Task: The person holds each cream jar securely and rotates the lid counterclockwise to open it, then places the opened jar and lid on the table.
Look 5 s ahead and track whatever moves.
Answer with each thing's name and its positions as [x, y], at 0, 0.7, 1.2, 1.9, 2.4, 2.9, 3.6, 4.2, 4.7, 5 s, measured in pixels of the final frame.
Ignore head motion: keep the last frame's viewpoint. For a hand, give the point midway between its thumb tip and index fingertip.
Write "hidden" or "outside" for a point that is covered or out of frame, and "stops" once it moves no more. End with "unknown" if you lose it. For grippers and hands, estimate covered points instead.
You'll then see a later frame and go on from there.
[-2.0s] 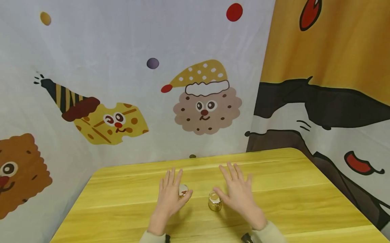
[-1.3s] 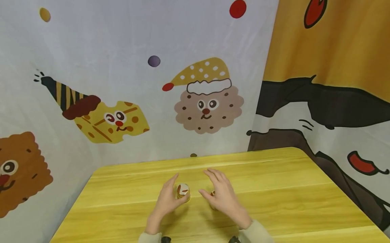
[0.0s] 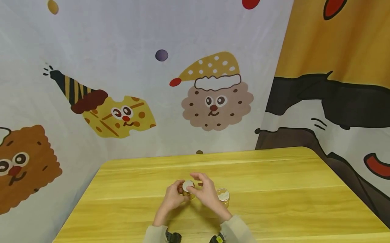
gold cream jar: [189, 193] [188, 193] [190, 188] [195, 179] [205, 176] [214, 177] [216, 180] stops
round gold jar lid: [188, 186] [188, 186] [189, 182] [195, 171] [205, 168] [216, 168] [216, 171] stops
left hand: [188, 192] [190, 194] [191, 190] [198, 179] [208, 175] [217, 177] [219, 180] stops
right hand: [189, 182] [190, 179] [193, 177] [201, 169] [209, 167] [214, 168] stops

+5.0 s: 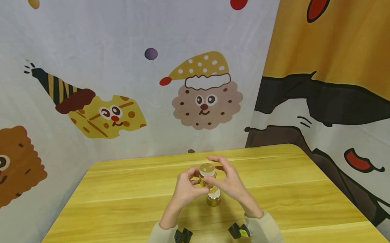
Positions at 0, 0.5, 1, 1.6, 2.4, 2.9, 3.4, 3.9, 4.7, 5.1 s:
gold cream jar: [207, 179] [206, 179] [206, 180] [206, 180] [206, 180] [206, 180] [206, 180] [203, 179] [185, 180] [178, 182]
round gold jar lid: [208, 169] [207, 170] [207, 170] [206, 171] [206, 171] [207, 171] [207, 169] [212, 168] [226, 169] [235, 171]
left hand: [210, 179] [210, 179] [210, 179] [209, 180] [209, 179] [209, 180] [209, 181] [206, 180] [188, 183] [179, 185]
right hand: [207, 169] [207, 169] [206, 172] [207, 173] [207, 171] [206, 173] [206, 170] [212, 168] [227, 170] [236, 172]

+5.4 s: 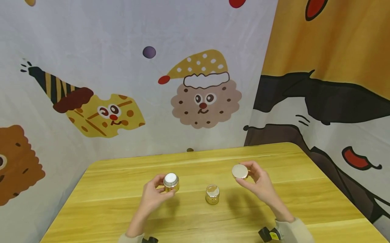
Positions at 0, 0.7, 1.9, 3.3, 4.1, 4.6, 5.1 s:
gold cream jar: [171, 183] [165, 186] [165, 188] [164, 189] [165, 188] [165, 190] [164, 192]
round gold jar lid: [239, 171] [248, 177] [258, 182] [260, 195] [262, 201] stops
left hand: [173, 186] [167, 190] [166, 192] [166, 192] [166, 192] [166, 193] [166, 196]
right hand: [240, 173] [250, 178] [257, 183] [256, 196] [258, 206] stops

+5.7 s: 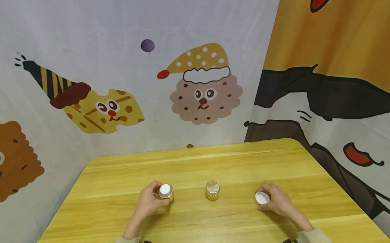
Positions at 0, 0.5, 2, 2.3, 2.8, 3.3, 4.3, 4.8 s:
left hand: [168, 197] [168, 200] [166, 205] [165, 205] [178, 187] [205, 186] [212, 192] [213, 194]

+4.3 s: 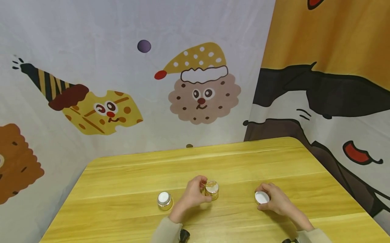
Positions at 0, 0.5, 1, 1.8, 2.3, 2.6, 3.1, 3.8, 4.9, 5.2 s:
gold cream jar: [212, 193] [212, 193] [212, 193] [211, 191] [207, 188] [204, 183] [202, 176] [197, 169] stops
round gold jar lid: [212, 186] [212, 186] [212, 186] [210, 184] [206, 181] [204, 177] [201, 170] [197, 161] stops
left hand: [211, 192] [212, 194] [213, 194] [212, 192] [208, 188] [205, 185] [203, 179] [199, 170] stops
right hand: [258, 203] [258, 203] [258, 202] [258, 203] [258, 203] [257, 202] [257, 201] [250, 185] [222, 166] [216, 165]

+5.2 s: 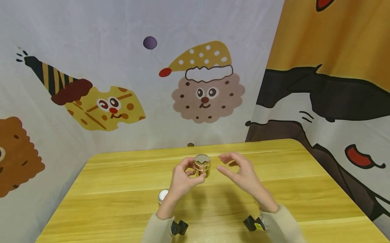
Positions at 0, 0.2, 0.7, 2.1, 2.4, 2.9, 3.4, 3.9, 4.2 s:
right hand: [219, 164] [215, 163] [204, 164] stops

